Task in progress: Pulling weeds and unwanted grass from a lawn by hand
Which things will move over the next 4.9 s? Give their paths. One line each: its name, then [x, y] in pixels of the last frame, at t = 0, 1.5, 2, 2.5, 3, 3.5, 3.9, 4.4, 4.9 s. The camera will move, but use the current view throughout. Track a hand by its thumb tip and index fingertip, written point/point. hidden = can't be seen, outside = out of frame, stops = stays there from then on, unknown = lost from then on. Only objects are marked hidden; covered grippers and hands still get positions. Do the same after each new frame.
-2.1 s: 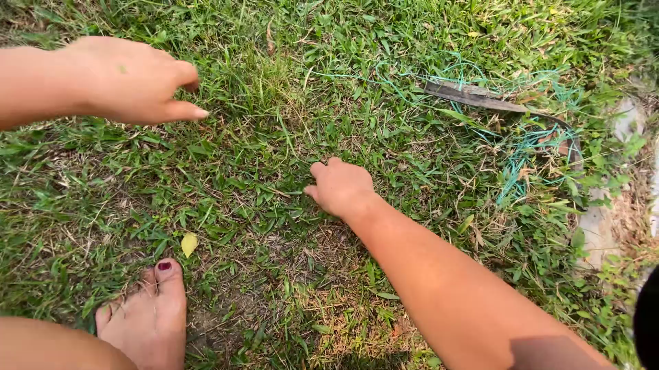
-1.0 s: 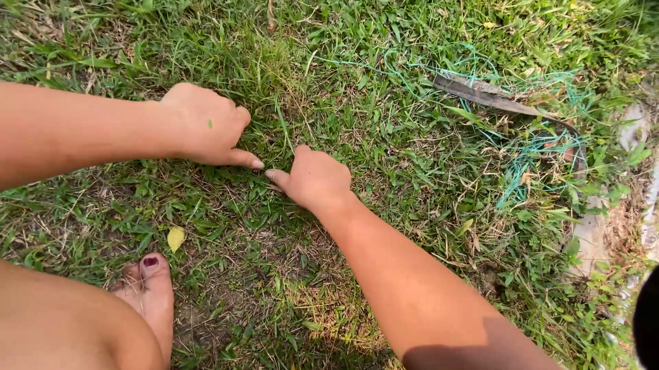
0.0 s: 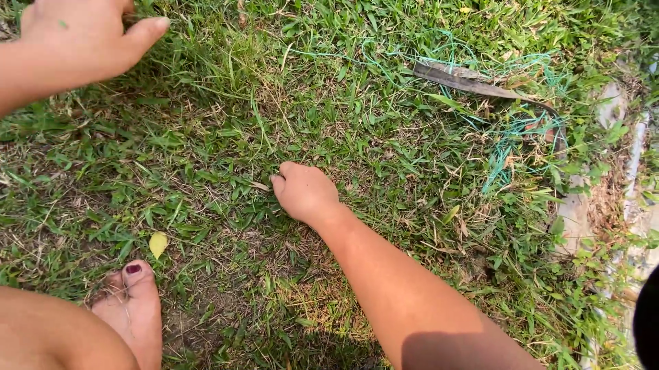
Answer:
left hand: [165, 25]/[116, 44] [162, 78]/[170, 92] [212, 100]/[175, 128] [211, 89]/[176, 84] [194, 117]/[143, 116] [164, 115]/[132, 149] [172, 152]/[163, 155] [226, 150]/[175, 133] [206, 157]/[179, 164]
right hand: [275, 177]/[284, 192] [220, 110]/[244, 130] [255, 162]/[286, 155] [278, 151]/[290, 167] [220, 156]/[252, 166] [268, 169]/[278, 187] [275, 143]/[304, 164] [268, 201]/[280, 185] [266, 198]/[281, 181]

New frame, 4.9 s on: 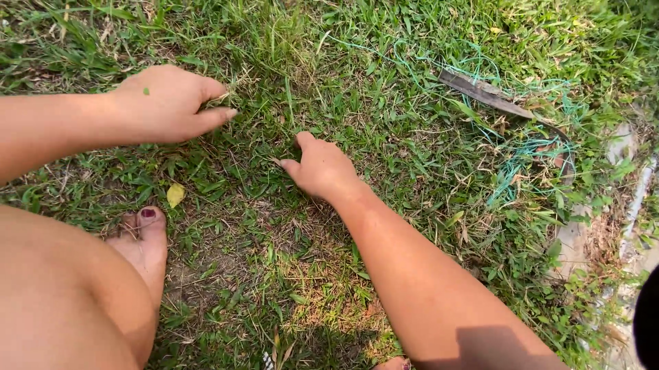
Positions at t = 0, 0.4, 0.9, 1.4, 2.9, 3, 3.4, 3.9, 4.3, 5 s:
left hand: [234, 114]/[206, 117] [197, 78]/[175, 41] [204, 44]/[181, 58] [205, 37]/[181, 46] [166, 117]/[153, 105] unknown
right hand: [282, 164]/[297, 153] [268, 159]/[281, 172] [269, 171]/[277, 157] [267, 171]/[274, 157] [220, 44]/[230, 1] [220, 51]/[238, 8] [194, 27]/outside outside outside [234, 25]/[231, 6]

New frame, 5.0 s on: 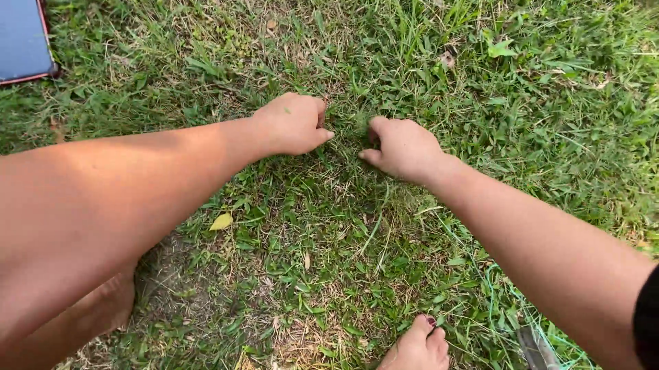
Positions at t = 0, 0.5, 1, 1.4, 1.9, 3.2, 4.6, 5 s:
left hand: [327, 128]/[318, 130] [341, 122]/[332, 124] [366, 122]/[349, 114] [341, 117]/[331, 125] [362, 124]/[322, 129] [348, 61]/[340, 77] [368, 79]/[345, 93] [364, 121]/[353, 132]
right hand: [363, 155]/[375, 142] [367, 146]/[373, 147] [368, 158]/[381, 163] [377, 153]/[386, 161] [376, 176]/[388, 183] [387, 156]/[403, 168] [383, 150]/[393, 160] [381, 154]/[388, 164]

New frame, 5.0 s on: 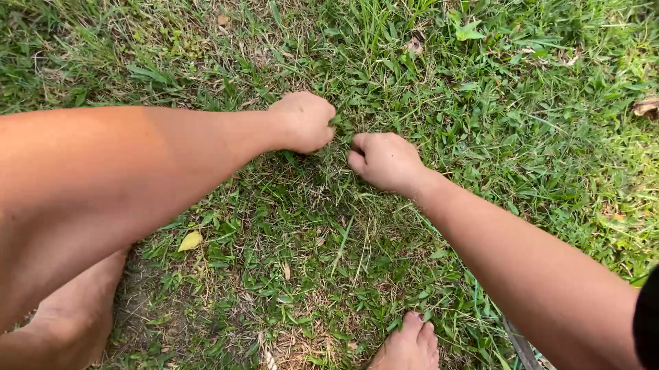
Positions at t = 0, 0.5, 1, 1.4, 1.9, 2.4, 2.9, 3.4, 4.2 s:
clump of pulled grass: [373, 206] [373, 206] [373, 206] [373, 206] [373, 206] [358, 211] [374, 192] stops
left hand: [331, 121]/[320, 132] [332, 131]/[313, 142] [363, 122]/[337, 126] [345, 137]/[331, 156] [348, 105]/[318, 101] [334, 123]/[319, 110] [333, 117]/[321, 104] [329, 118]/[319, 106] [323, 121]/[315, 109]
right hand: [352, 154]/[360, 164] [350, 156]/[358, 160] [350, 157]/[359, 159] [347, 158]/[361, 165] [387, 120]/[411, 131] [352, 175]/[364, 189] [383, 93]/[394, 109] [356, 68]/[372, 56] [347, 55]/[358, 66]

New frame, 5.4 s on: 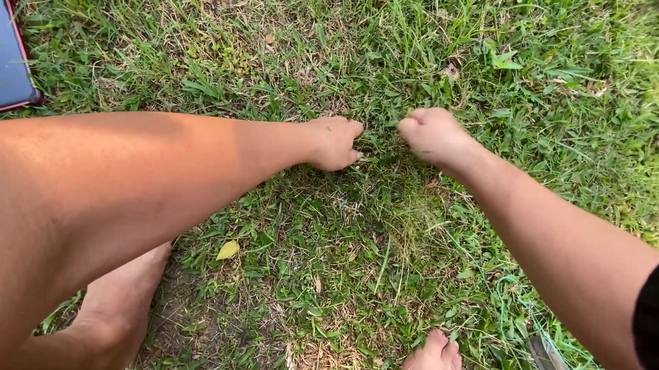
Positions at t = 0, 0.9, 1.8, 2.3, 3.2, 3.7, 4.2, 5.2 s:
left hand: [359, 156]/[354, 140] [368, 140]/[352, 153] [370, 153]/[355, 147] [384, 111]/[361, 118] [404, 131]/[377, 123] [378, 116]/[373, 132] [390, 156]/[372, 162] [395, 128]/[391, 133]
right hand: [397, 133]/[398, 139] [450, 125]/[460, 145] [436, 136]/[456, 133] [442, 156]/[459, 173] [424, 154]/[440, 161] [423, 153]/[440, 162] [427, 154]/[435, 160] [437, 157]/[443, 167]

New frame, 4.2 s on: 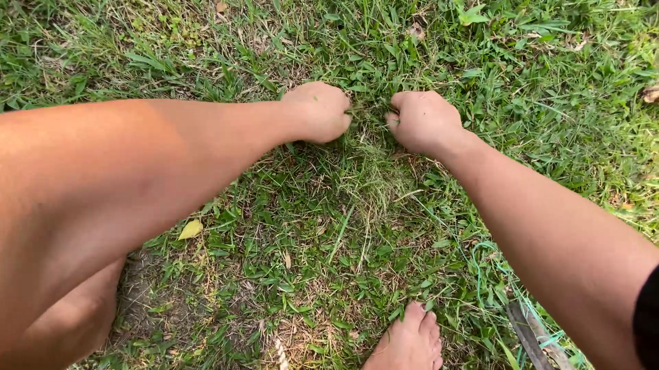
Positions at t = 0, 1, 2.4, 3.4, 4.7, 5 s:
left hand: [348, 118]/[332, 127] [352, 87]/[351, 94] [316, 126]/[304, 139] [335, 56]/[314, 63] [513, 125]/[498, 107] [502, 111]/[483, 116]
right hand: [390, 115]/[401, 121] [399, 116]/[407, 127] [359, 161]/[369, 169] [487, 156]/[499, 167] [530, 139]/[560, 130] [532, 129]/[538, 128]

